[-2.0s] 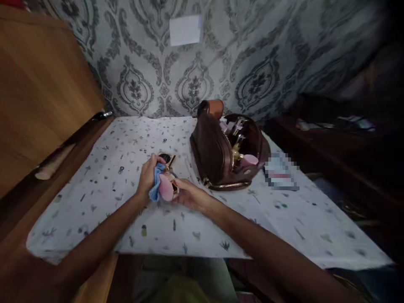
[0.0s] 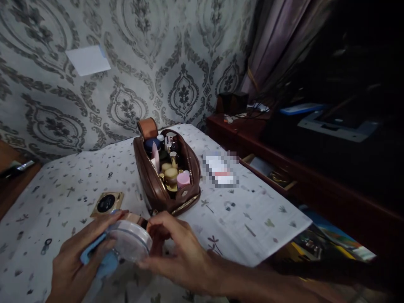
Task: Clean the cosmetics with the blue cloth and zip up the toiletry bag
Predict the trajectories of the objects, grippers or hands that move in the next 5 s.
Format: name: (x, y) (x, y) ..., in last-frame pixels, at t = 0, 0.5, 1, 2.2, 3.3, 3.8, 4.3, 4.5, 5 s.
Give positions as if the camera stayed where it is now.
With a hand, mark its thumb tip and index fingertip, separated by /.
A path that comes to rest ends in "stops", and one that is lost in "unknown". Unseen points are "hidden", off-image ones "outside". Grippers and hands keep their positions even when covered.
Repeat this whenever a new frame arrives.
blue cloth: hidden (158, 197) (146, 194) (143, 198) (144, 200) (143, 200) (158, 185) (163, 180) (131, 189)
round pink powder compact: (129, 237) (164, 196) (192, 162) hidden hidden hidden hidden hidden hidden
small gold-capped bottle: hidden (163, 177) (163, 177) (163, 177) (163, 177) (164, 170) (165, 163) (165, 159) (175, 165)

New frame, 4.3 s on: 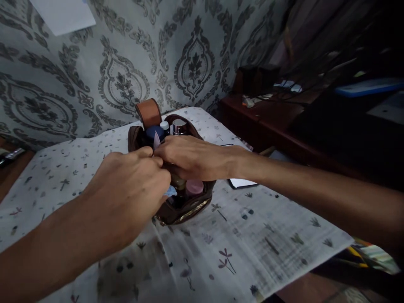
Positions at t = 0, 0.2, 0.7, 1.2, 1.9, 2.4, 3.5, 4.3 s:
blue cloth: (160, 193) (167, 186) (125, 196) hidden hidden (148, 194) (143, 154) (120, 180)
small gold-capped bottle: (169, 162) (170, 158) (183, 170) (175, 188) (174, 198) hidden hidden hidden
right hand: (167, 166)/(168, 171) (173, 158)/(176, 162) (189, 163)/(189, 168) (177, 183)/(188, 190) (177, 197)/(185, 203) (174, 199)/(184, 204) (168, 179)/(164, 185) (165, 178)/(162, 186)

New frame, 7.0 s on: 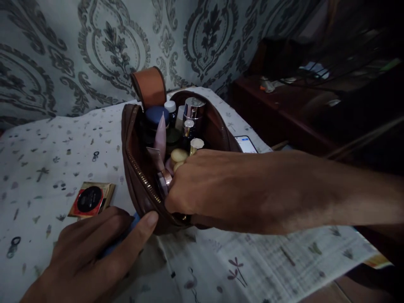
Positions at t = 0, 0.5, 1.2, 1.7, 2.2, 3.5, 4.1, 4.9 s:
blue cloth: hidden (130, 229) hidden hidden (96, 297) (79, 255) (64, 222) (75, 216)
square gold compact: (92, 199) (92, 199) (92, 199) (92, 199) (92, 199) (92, 199) (92, 199) (94, 209)

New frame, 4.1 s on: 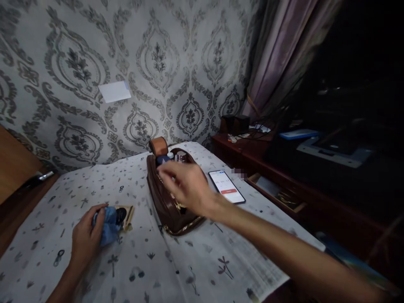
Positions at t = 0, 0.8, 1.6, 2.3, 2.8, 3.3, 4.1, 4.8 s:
blue cloth: (107, 226) (110, 225) (99, 239) (111, 238) (102, 236) (107, 233) (106, 236) (111, 238)
square gold compact: (122, 217) (121, 223) (120, 229) (129, 241) (123, 229) (132, 228) (132, 226) (132, 224)
left hand: (106, 210)/(109, 207) (118, 210)/(116, 208) (104, 210)/(106, 222) (120, 222)/(123, 218) (108, 211)/(110, 216) (109, 223)/(112, 226) (111, 216)/(110, 227) (119, 221)/(113, 232)
right hand: (161, 177)/(157, 182) (124, 247)/(122, 228) (113, 257)/(119, 224) (123, 258)/(114, 238) (120, 244)/(122, 235) (123, 240)/(123, 230) (127, 239)/(126, 225) (127, 225)/(131, 218)

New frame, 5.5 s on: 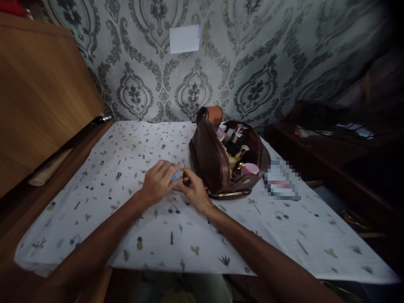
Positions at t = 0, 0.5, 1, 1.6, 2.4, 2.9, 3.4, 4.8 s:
blue cloth: (175, 176) (162, 178) (164, 173) (162, 174) (161, 177) (155, 178) (163, 172) (160, 175)
square gold compact: (182, 178) (175, 176) (176, 174) (173, 179) (181, 171) (180, 170) (176, 176) (176, 175)
left hand: (180, 176)/(179, 169) (166, 160)/(165, 170) (169, 167)/(169, 166) (166, 163)/(164, 167) (168, 166)/(170, 164) (167, 168)/(167, 167) (169, 164)/(172, 163) (167, 165)/(172, 164)
right hand: (176, 181)/(176, 177) (176, 178)/(180, 175) (180, 174)/(179, 173) (171, 192)/(178, 160) (181, 174)/(186, 167) (192, 163)/(187, 163) (186, 168)/(183, 165) (183, 169)/(184, 167)

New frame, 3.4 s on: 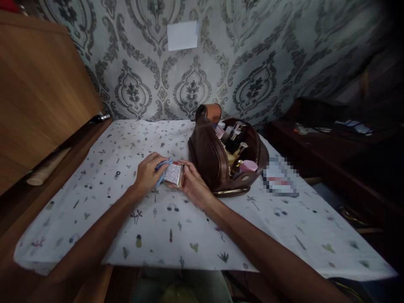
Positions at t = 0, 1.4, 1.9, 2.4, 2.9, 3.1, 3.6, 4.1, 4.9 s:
blue cloth: (162, 170) (159, 173) (154, 175) (174, 178) (162, 180) (162, 176) (170, 169) (164, 176) (169, 170)
square gold compact: (174, 174) (175, 173) (177, 169) (181, 165) (183, 178) (182, 181) (181, 179) (173, 174) (177, 180)
left hand: (167, 162)/(170, 161) (165, 163)/(170, 162) (165, 165)/(168, 162) (180, 178)/(185, 175) (172, 166)/(174, 167) (168, 160)/(171, 161) (182, 182)/(177, 156) (172, 165)/(176, 160) (179, 184)/(181, 161)
right hand: (184, 166)/(181, 163) (182, 167)/(183, 165) (182, 167)/(185, 165) (182, 167)/(187, 164) (182, 166)/(178, 168) (179, 167)/(176, 171) (182, 163)/(176, 174) (176, 176)/(176, 159) (168, 187)/(174, 169)

